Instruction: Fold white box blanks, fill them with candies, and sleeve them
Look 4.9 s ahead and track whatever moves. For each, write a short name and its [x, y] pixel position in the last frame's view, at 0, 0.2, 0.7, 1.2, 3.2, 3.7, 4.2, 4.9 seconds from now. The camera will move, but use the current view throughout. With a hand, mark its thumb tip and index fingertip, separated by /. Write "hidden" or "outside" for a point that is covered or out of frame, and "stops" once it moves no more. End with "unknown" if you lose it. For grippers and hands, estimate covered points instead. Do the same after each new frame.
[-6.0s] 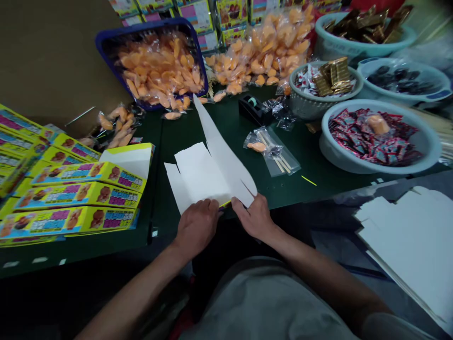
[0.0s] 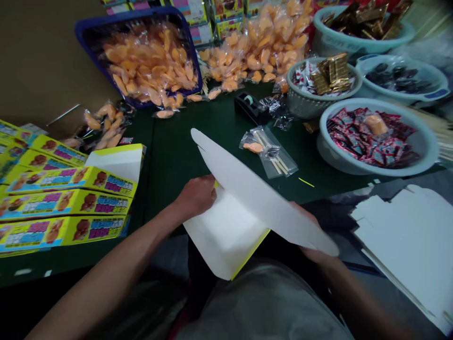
white and yellow cardboard box: [237, 213] [234, 215] [225, 210] [220, 186] hidden [186, 165] [192, 160] [204, 148]
clear packet with wooden stick: [275, 158] [275, 158] [275, 158] [275, 158] [275, 158] [275, 158] [288, 138] [265, 176]
clear packet with wooden stick: [280, 156] [280, 156] [280, 156] [280, 156] [280, 156] [280, 156] [292, 135] [270, 171]
left hand: [210, 190]/[212, 189] [209, 191]/[213, 187] [204, 191]/[210, 181] [196, 189]/[194, 179] unknown

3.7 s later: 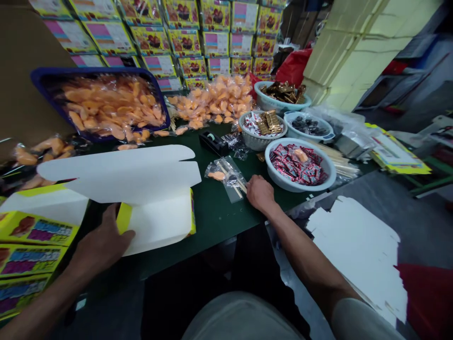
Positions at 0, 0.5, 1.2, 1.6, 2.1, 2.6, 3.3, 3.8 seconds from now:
white and yellow cardboard box: [150, 200] [156, 194] [168, 183] [168, 183] [168, 183] [182, 188] [170, 192] [151, 202]
clear packet with wooden stick: [236, 181] [242, 170] [224, 204] [214, 205] [209, 197] [188, 208] [169, 223] [166, 222]
clear packet with wooden stick: [241, 179] [245, 168] [226, 199] [245, 180] [225, 179] stops
right hand: [250, 184]/[251, 184] [250, 178]/[256, 173] [236, 223]/[242, 212] [248, 190]/[256, 189] [222, 220]/[228, 215] [218, 201]/[219, 203] [184, 212]/[184, 214] [218, 183]/[221, 176]

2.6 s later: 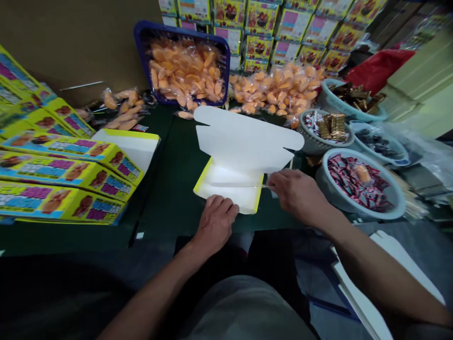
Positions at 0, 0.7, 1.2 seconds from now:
white and yellow cardboard box: [235, 165] [220, 165] [201, 169]
clear packet with wooden stick: [239, 185] [215, 193] [212, 191]
left hand: [230, 212]/[237, 212] [214, 210]/[220, 203] [204, 210]/[207, 205]
right hand: [271, 188]/[270, 190] [231, 187]/[230, 189] [264, 171]/[267, 165]

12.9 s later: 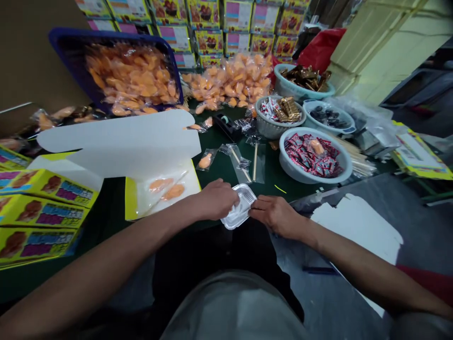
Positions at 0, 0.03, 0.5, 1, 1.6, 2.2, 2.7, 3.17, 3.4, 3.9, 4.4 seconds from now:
small foil tray: [239, 207] [239, 207] [242, 200] [236, 203] [228, 203] [225, 203] [229, 201] [226, 198] [227, 198] [222, 200] [222, 200]
small wrapped black candy: hidden hidden hidden hidden [250, 156] [241, 178] [233, 199] stops
chunky wrapped orange candy: [316, 146] [316, 146] [316, 146] [316, 146] [316, 146] [316, 146] [316, 146] [317, 142] [327, 132] [242, 211] [238, 229]
left hand: [226, 206]/[232, 209] [227, 206]/[231, 209] [245, 230]/[246, 207] [234, 223]/[241, 214] [225, 224]/[234, 215] [224, 223]/[235, 209] [222, 224]/[235, 206] [221, 217]/[238, 204] [222, 216]/[240, 202] [232, 223]/[233, 208] [223, 225]/[224, 221]
right hand: [254, 216]/[251, 220] [254, 216]/[251, 220] [257, 187]/[252, 188] [260, 178]/[257, 176] [246, 163]/[247, 160] [239, 209]/[238, 210] [234, 174]/[227, 172] [313, 142]/[319, 146] [322, 133]/[321, 142] [247, 219]/[239, 216] [244, 218]/[247, 216]

